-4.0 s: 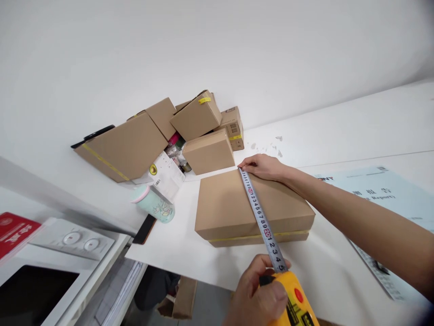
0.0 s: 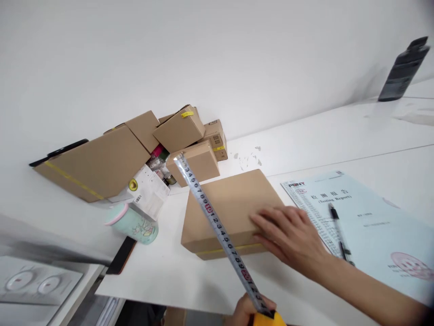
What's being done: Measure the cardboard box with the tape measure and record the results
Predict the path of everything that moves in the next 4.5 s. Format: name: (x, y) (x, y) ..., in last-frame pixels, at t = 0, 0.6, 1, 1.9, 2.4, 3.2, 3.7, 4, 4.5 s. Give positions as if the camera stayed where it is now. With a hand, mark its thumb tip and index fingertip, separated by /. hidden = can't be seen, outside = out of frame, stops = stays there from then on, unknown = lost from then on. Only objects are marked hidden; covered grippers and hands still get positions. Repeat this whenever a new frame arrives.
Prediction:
yellow tape measure: hidden (294, 316) (251, 291) (213, 201) stops
black and clear pen: (340, 234) (340, 234) (340, 234) (424, 223) (378, 214) (384, 227) stops
right hand: (260, 224)/(249, 213) (296, 271)/(295, 288) (328, 232)/(337, 249) (371, 203)/(380, 210) (332, 214)/(344, 234) (335, 227)/(350, 238) stops

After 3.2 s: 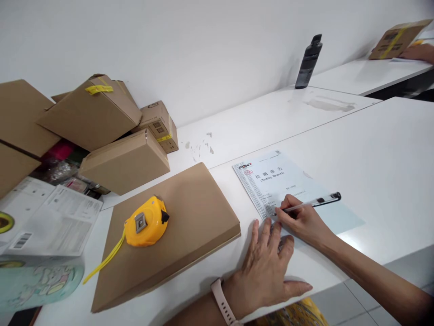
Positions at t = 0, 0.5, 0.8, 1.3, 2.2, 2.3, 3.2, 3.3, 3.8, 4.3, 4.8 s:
black and clear pen: (308, 205) (308, 205) (308, 205) (309, 205) (312, 202) (317, 202) (308, 204) stops

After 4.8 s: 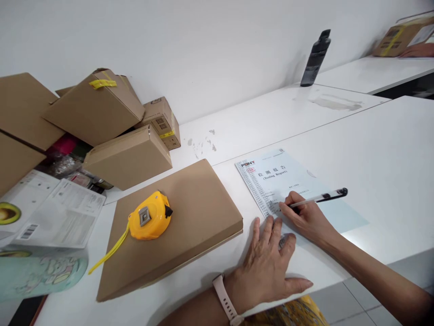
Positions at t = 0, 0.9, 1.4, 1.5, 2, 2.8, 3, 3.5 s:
yellow tape measure: (149, 216) (149, 216) (149, 216) (149, 216) (189, 290) (55, 277) (57, 272) (70, 261)
black and clear pen: (314, 200) (320, 199) (287, 233) stops
left hand: (323, 292)/(293, 236) (318, 288)/(292, 236) (237, 248)/(222, 221) (189, 227)/(165, 201) outside/(168, 226) (49, 266)/(73, 252) (60, 254)/(80, 242) (71, 243)/(88, 238)
right hand: (278, 203)/(290, 213) (280, 200)/(289, 209) (293, 196)/(280, 185) (294, 196)/(283, 185) (294, 232)/(275, 219) (222, 175)/(232, 191) (211, 178)/(221, 193) unknown

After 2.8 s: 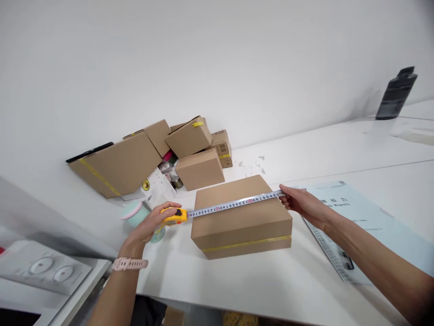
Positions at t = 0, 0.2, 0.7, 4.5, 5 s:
cardboard box with yellow tape: (241, 218) (241, 218) (241, 218) (229, 211) (227, 212)
yellow tape measure: (176, 216) (173, 215) (178, 212) (225, 273) (233, 279)
left hand: (179, 206)/(181, 208) (179, 205)/(182, 205) (182, 202)/(185, 204) (216, 251)/(228, 246) (221, 248)/(238, 258)
right hand: (277, 183)/(284, 199) (267, 185)/(272, 200) unknown

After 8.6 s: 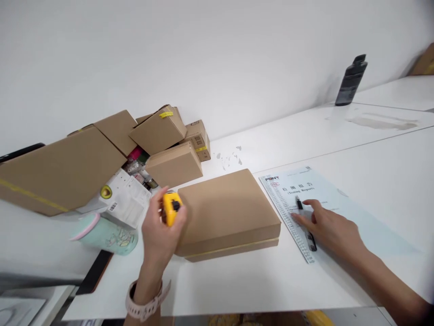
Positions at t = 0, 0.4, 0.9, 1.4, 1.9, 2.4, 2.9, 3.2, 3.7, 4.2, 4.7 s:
yellow tape measure: (172, 207) (195, 195) (190, 199) stops
black and clear pen: (305, 223) (346, 221) (331, 222) (340, 216) (338, 217) (338, 218) (337, 217) (339, 217) (338, 216) (340, 217) (344, 217)
left hand: (181, 206)/(167, 190) (203, 195)/(196, 180) (346, 301)/(319, 247) (342, 293)/(315, 242) stops
right hand: (298, 212)/(303, 209) (325, 203)/(310, 200) (304, 209)/(297, 209) (298, 213)/(307, 222) (300, 219)/(310, 228) stops

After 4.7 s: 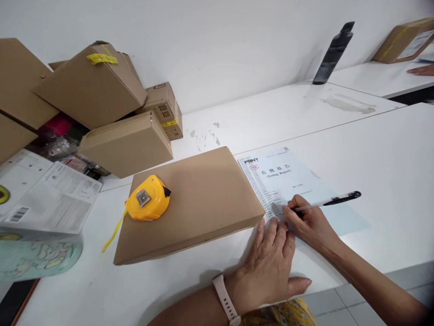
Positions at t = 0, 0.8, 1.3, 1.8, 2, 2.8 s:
black and clear pen: (322, 204) (322, 203) (325, 202) (323, 202) (323, 202) (288, 208)
left hand: (316, 284)/(292, 230) (315, 282)/(292, 230) (317, 284)/(292, 231) (317, 284)/(292, 231) (316, 283)/(292, 231) (183, 217)/(165, 194)
right hand: (282, 206)/(290, 216) (283, 206)/(290, 215) (284, 206)/(292, 215) (285, 206)/(293, 215) (285, 206)/(293, 215) (307, 198)/(294, 184)

